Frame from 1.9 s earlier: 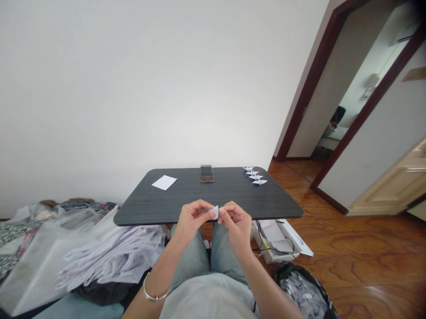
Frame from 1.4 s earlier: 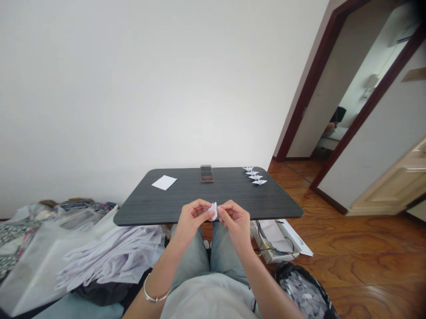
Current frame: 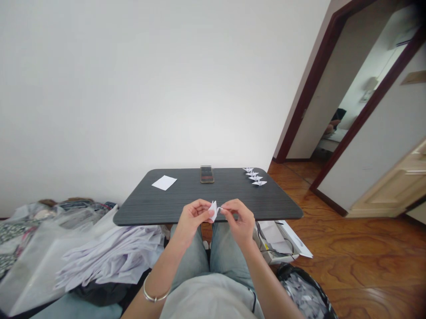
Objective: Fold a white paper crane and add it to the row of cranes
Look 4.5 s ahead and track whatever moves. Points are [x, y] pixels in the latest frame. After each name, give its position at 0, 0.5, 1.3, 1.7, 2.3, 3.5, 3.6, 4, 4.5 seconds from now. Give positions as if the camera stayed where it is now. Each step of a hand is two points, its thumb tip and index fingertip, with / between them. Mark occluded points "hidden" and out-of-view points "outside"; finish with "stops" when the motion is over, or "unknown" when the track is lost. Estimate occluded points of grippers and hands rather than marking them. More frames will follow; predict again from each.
right hand: [224, 209]/[221, 211] [218, 211]/[218, 212] [218, 212]/[220, 217] [219, 210]/[219, 216] [222, 212]/[222, 211] [222, 210]/[220, 219] stops

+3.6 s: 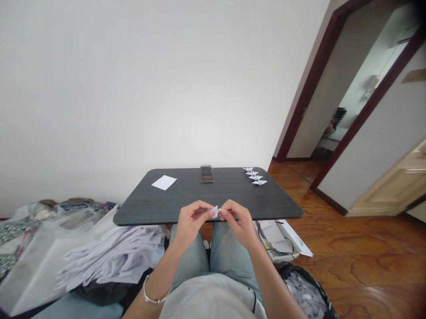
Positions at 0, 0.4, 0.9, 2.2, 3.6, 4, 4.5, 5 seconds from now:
right hand: [222, 210]/[220, 219] [221, 211]/[220, 214] [222, 210]/[220, 216] [216, 211]/[218, 210] [217, 213]/[218, 214] [219, 208]/[219, 208] [216, 211]/[218, 211] [214, 216]/[218, 208]

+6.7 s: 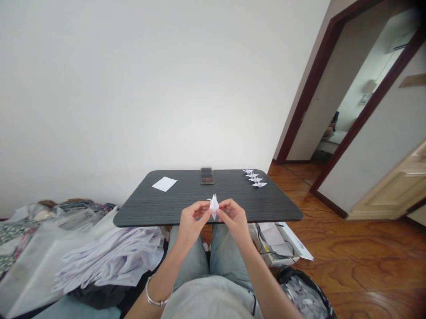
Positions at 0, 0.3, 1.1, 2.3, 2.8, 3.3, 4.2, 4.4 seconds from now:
left hand: [213, 211]/[213, 206] [213, 210]/[211, 208] [213, 211]/[215, 213] [214, 210]/[209, 210] [214, 211]/[208, 208] [209, 207]/[203, 204] [209, 206]/[210, 217] [210, 207]/[205, 217]
right hand: [217, 210]/[218, 209] [216, 210]/[218, 208] [218, 210]/[218, 212] [215, 211]/[214, 215] [215, 211]/[216, 218] stops

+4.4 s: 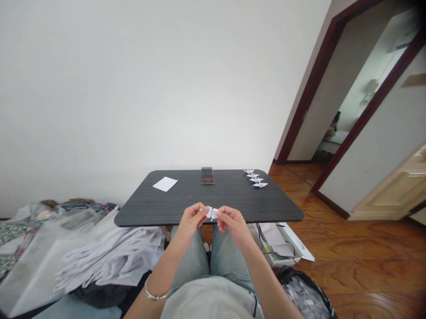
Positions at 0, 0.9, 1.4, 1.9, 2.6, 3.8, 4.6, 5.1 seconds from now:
right hand: [216, 212]/[217, 218] [223, 210]/[225, 220] [223, 210]/[227, 220] [222, 210]/[226, 220] [221, 212]/[226, 221] [223, 212]/[229, 222] [222, 210]/[227, 219] [225, 208]/[230, 218]

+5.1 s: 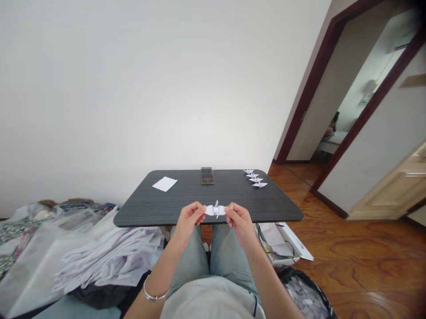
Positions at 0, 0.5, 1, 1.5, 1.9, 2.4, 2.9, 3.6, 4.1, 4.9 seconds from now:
left hand: [208, 206]/[203, 216] [207, 206]/[202, 215] [206, 205]/[201, 215] [208, 206]/[204, 216] [209, 208]/[205, 219] [208, 207]/[205, 217] [204, 206]/[201, 214] [204, 208]/[206, 209] [207, 210]/[208, 212] [210, 213]/[213, 216]
right hand: [225, 208]/[230, 218] [227, 206]/[230, 217] [230, 204]/[232, 215] [228, 206]/[229, 213] [228, 207]/[230, 215] [228, 206]/[231, 215] [227, 207]/[230, 215] [227, 205]/[227, 211] [224, 208]/[223, 207] [219, 208]/[218, 209]

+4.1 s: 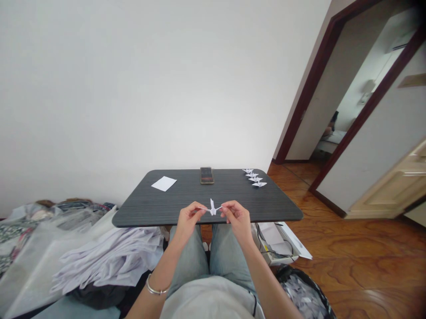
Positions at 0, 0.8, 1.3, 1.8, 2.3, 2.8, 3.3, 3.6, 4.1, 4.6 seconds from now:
white paper crane: [213, 210] [214, 212] [216, 211] [214, 210] [215, 208] [214, 209] [215, 209] [218, 208] [219, 207] [228, 207]
left hand: [206, 210]/[208, 212] [209, 213]/[212, 215] [209, 213]/[213, 215] [209, 212]/[212, 214] [209, 212]/[212, 214] [208, 212]/[209, 213] [207, 212]/[209, 208] [208, 210]/[210, 211] [207, 210]/[208, 212] [197, 206]/[197, 201]
right hand: [223, 207]/[222, 207] [218, 208]/[217, 209] [219, 207]/[219, 210] [220, 206]/[219, 211] [223, 204]/[220, 205] [225, 202]/[225, 212] [226, 206]/[228, 213] [228, 205]/[231, 212] [230, 205]/[231, 212] [238, 205]/[239, 212]

